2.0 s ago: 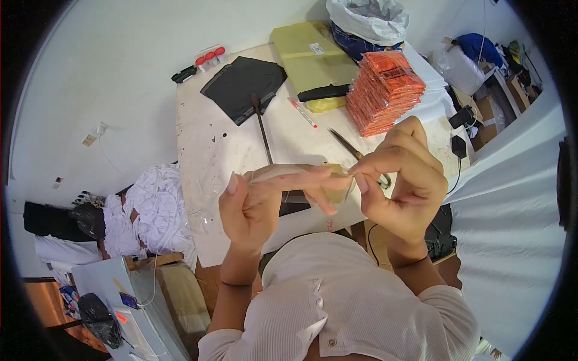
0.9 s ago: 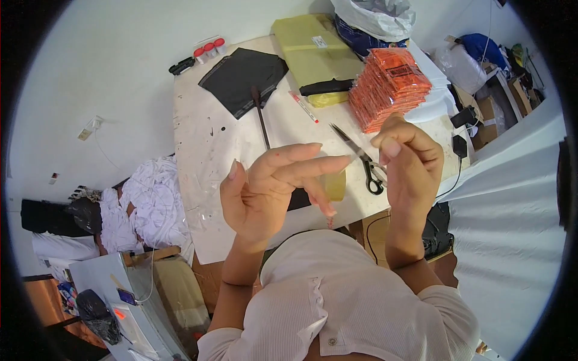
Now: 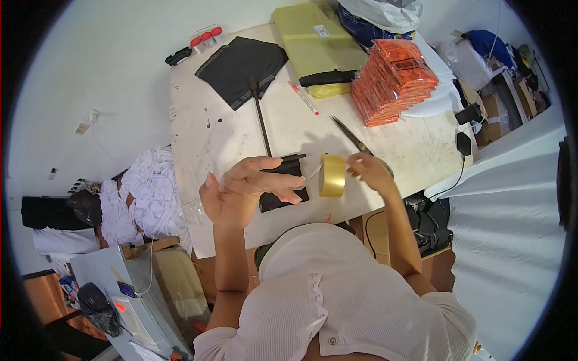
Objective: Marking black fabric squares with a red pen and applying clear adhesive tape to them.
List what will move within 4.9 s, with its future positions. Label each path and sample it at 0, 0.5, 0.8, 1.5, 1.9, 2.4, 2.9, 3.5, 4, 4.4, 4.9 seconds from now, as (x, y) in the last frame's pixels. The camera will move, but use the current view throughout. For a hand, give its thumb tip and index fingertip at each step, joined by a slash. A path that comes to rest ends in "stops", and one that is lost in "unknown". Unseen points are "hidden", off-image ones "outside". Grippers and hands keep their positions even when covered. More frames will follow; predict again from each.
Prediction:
yellowish tape roll: (332, 176) (334, 196) (337, 193) (338, 192) (337, 191) (337, 192) (338, 185) (337, 184) (339, 154) stops
clear tape strip: (269, 180) (263, 191) (266, 189) (269, 185) (269, 185) (268, 186) (268, 186) (265, 188) (267, 179) (255, 179) (272, 208)
left hand: (198, 176)/(276, 162) (191, 186)/(261, 168) (196, 183)/(263, 168) (201, 180)/(266, 165) (201, 176)/(265, 163) (201, 175)/(264, 161) (202, 177)/(264, 163) (200, 180)/(260, 165) (207, 173)/(258, 157) (209, 165)/(258, 152) (242, 211)/(284, 188)
right hand: (346, 161)/(350, 159) (347, 208)/(330, 177) (345, 212)/(333, 195) (343, 215)/(339, 186) (343, 211)/(343, 192) (346, 209)/(341, 193) (354, 171)/(346, 160) (344, 163)/(344, 159) (370, 150)/(367, 154) (420, 141)/(415, 144) (314, 169)/(312, 181)

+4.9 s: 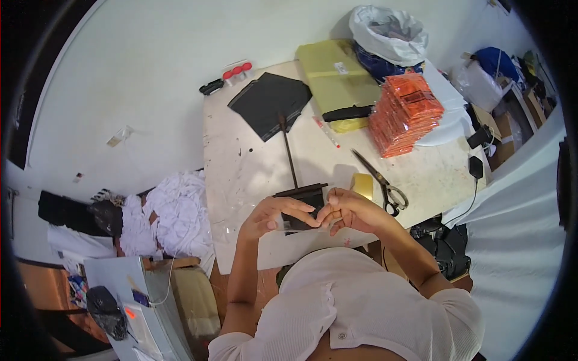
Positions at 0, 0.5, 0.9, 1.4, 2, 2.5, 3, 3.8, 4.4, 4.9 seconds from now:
clear tape strip: (296, 226) (306, 215) (304, 208) (301, 198) (301, 200) (302, 204) hidden hidden hidden hidden
folded black square packet: (303, 208) (303, 208) (303, 208) (303, 208) (304, 212) (304, 213) (306, 212) (296, 223) (288, 218) (276, 232)
red and white marker pen: (327, 132) (327, 132) (327, 132) (327, 132) (327, 132) (327, 132) (327, 132) (327, 132) (308, 151) (335, 233)
left hand: (271, 225)/(307, 209) (285, 227)/(291, 218) (286, 221)/(288, 206) (282, 199)/(272, 190) (284, 201)/(278, 201) (287, 205)/(289, 201) (307, 220)/(292, 203) (286, 224)/(286, 224) (318, 228)/(305, 206) (341, 258)/(335, 266)
right hand: (333, 194)/(331, 205) (328, 208)/(336, 199) (324, 201)/(331, 198) (319, 190)/(327, 187) (321, 193)/(325, 190) (319, 198)/(314, 195) (315, 218)/(318, 194) (299, 159)/(300, 146) (317, 157)/(321, 155) (318, 251)/(330, 247)

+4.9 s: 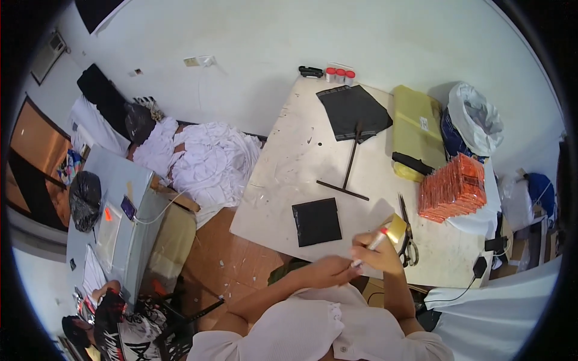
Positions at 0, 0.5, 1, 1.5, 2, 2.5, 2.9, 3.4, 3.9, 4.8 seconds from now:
red and white marker pen: (370, 247) (526, 264) (347, 206) (340, 216) (341, 217) (345, 215) (347, 216) (349, 216) (361, 206) (370, 201)
left hand: (359, 272)/(345, 277) (319, 248)/(311, 264) (311, 218)/(302, 215) (311, 217)/(299, 214) (312, 219)/(300, 217) (311, 218)/(299, 215) (311, 219)/(300, 217) (311, 218)/(299, 216) (315, 221)/(311, 218) (346, 225)/(341, 239)
right hand: (349, 254)/(358, 257) (531, 280)/(522, 274) (348, 197)/(340, 202) (333, 215)/(335, 214) (333, 217)/(335, 215) (338, 214)/(339, 213) (339, 214)/(342, 213) (341, 214)/(345, 215) (356, 200)/(357, 203) (350, 203)/(330, 206)

